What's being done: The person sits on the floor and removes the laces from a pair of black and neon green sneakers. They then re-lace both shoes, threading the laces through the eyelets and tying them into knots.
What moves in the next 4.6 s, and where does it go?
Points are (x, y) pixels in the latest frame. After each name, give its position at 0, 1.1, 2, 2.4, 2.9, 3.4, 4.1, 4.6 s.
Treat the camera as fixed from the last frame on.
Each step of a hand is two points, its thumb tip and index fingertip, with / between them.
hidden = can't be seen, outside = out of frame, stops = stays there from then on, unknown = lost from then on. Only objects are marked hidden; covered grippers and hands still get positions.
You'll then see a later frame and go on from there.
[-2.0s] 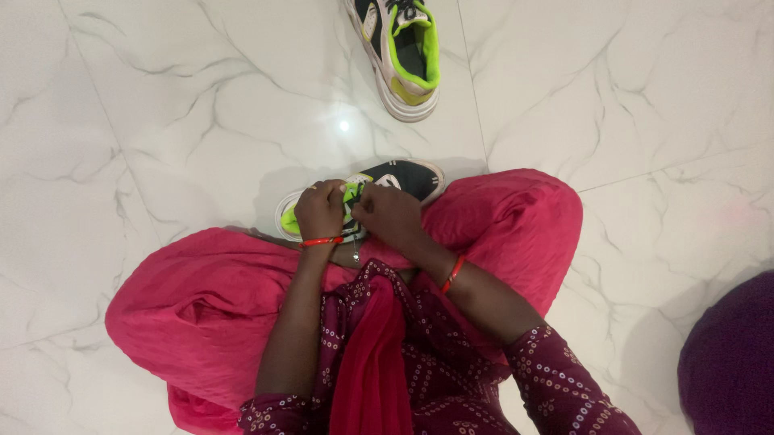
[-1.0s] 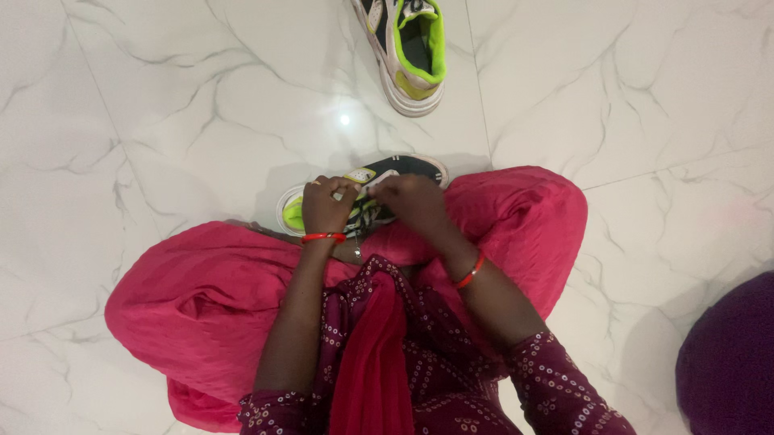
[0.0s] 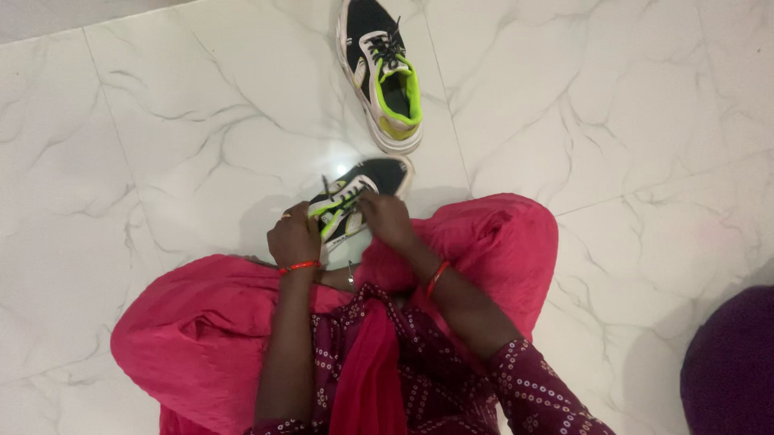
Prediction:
black and neon green sneaker: (351, 205) (300, 185) (329, 180) (340, 171) stops
black shoelace: (345, 198) (286, 173) (328, 181) (337, 171) (342, 174) (336, 174) (345, 169) (341, 162)
left hand: (316, 215)/(306, 202) (294, 215)/(295, 226) (316, 215)/(284, 188) (351, 212)/(337, 194) (355, 202)/(365, 200) (334, 188)/(344, 183) (351, 198)/(357, 194) (317, 184)/(320, 182)
right hand: (360, 204)/(359, 202) (338, 215)/(348, 189) (360, 195)/(373, 177) (357, 198)/(370, 179) (363, 198)/(375, 179) (364, 195)/(372, 177) (371, 203)/(377, 178) (364, 197)/(375, 180)

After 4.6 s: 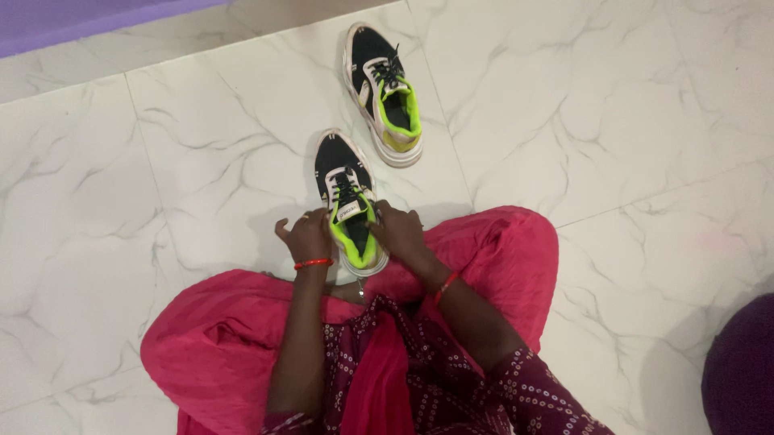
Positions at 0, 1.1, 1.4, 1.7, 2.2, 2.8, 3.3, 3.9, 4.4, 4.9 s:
left hand: (324, 214)/(327, 212) (347, 215)/(347, 216) (348, 217)/(349, 211) (352, 223)/(351, 213) (350, 220)/(347, 215) (350, 215)/(348, 210) (356, 218)/(349, 217) (354, 213)/(353, 211) (354, 210)/(350, 204) (349, 214)/(346, 201)
right hand: (368, 224)/(378, 209) (345, 251)/(354, 247) (349, 249)/(356, 242) (354, 234)/(349, 217) (360, 218)/(357, 211) (363, 227)/(355, 220) (366, 219)/(361, 216) (367, 216)/(359, 213) (362, 208)/(360, 199) (367, 205)/(363, 197)

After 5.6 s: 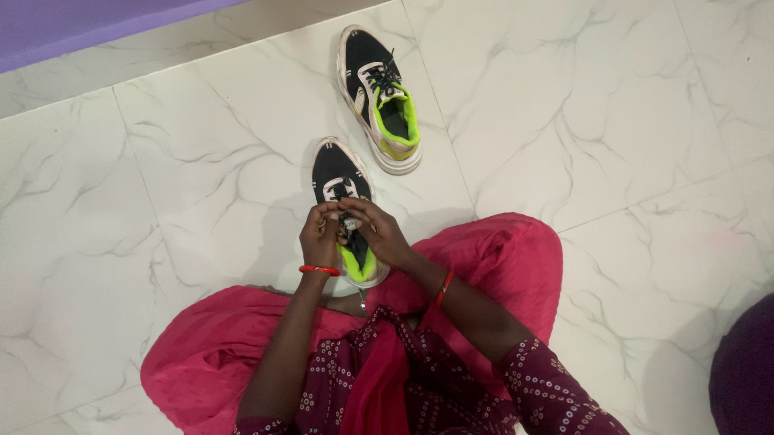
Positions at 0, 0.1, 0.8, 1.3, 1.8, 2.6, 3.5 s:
left hand: (335, 215)/(337, 205) (335, 217)/(338, 206) (343, 226)/(333, 208) (343, 230)/(328, 204) (314, 242)/(324, 213) (338, 228)/(335, 217) (302, 227)/(305, 226)
right hand: (359, 222)/(347, 199) (360, 222)/(348, 199) (356, 221)/(352, 207) (353, 224)/(353, 220) (365, 211)/(366, 208) (362, 211)/(363, 201) (379, 208)/(382, 207)

